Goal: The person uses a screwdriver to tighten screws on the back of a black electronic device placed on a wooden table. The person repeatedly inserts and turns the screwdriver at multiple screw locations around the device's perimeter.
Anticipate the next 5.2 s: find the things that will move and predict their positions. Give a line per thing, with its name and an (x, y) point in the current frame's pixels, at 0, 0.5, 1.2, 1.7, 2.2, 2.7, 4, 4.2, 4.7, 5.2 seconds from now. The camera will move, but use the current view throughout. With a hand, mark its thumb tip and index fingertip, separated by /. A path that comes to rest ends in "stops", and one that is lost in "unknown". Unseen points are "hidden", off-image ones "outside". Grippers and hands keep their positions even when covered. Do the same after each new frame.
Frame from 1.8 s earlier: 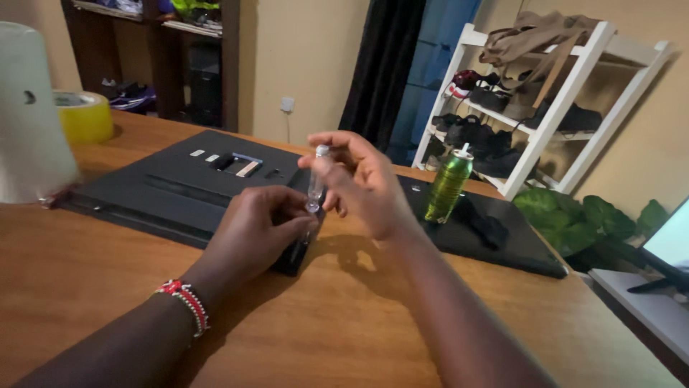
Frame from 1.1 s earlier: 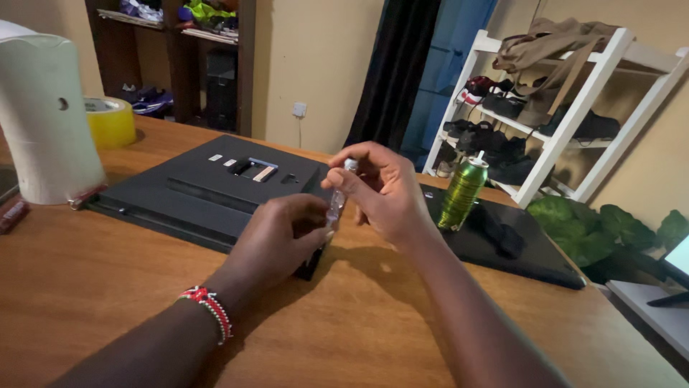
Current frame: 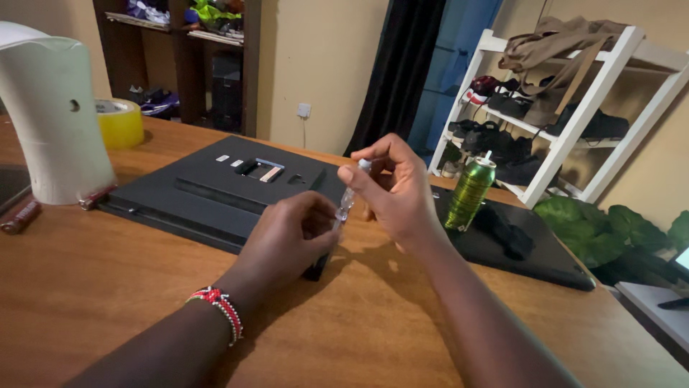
right hand: (343, 168)/(355, 163) (344, 169)/(358, 160) (342, 166)/(358, 163) (341, 166)/(357, 164) (348, 174)/(349, 163) (358, 166)/(351, 161) (361, 157)/(351, 159) stops

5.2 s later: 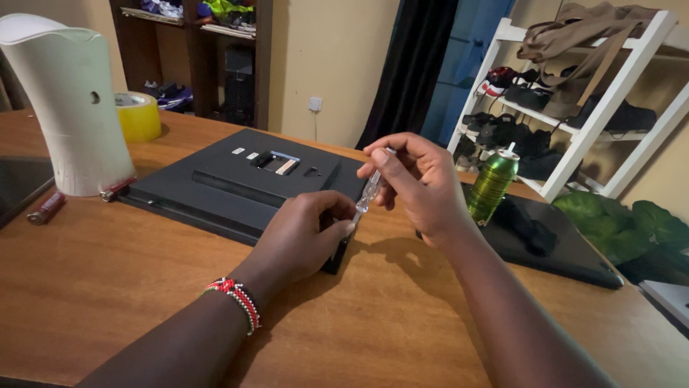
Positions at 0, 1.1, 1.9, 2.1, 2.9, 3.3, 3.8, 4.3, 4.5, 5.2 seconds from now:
right hand: (379, 151)/(370, 155) (379, 154)/(365, 154) (365, 155)/(364, 157) (373, 160)/(365, 148) (361, 165)/(371, 150) (375, 156)/(371, 148) (372, 157)/(376, 155) (377, 154)/(365, 146) (375, 155)/(367, 146) (371, 160)/(370, 150)

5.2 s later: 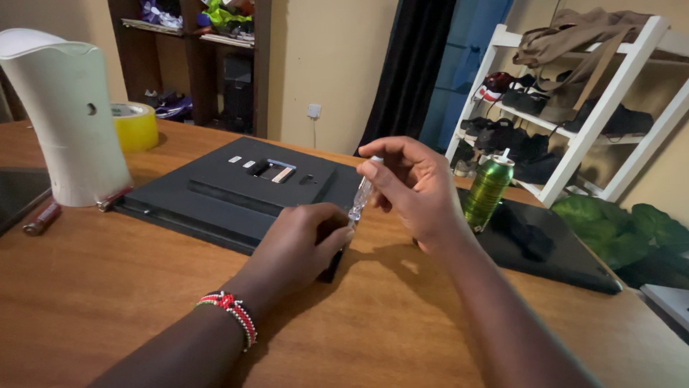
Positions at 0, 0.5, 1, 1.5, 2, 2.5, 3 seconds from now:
right hand: (367, 169)/(366, 158) (368, 168)/(361, 162) (373, 162)/(366, 151) (384, 146)/(364, 143) (374, 152)/(367, 149) (365, 161)/(377, 167) (368, 162)/(364, 162)

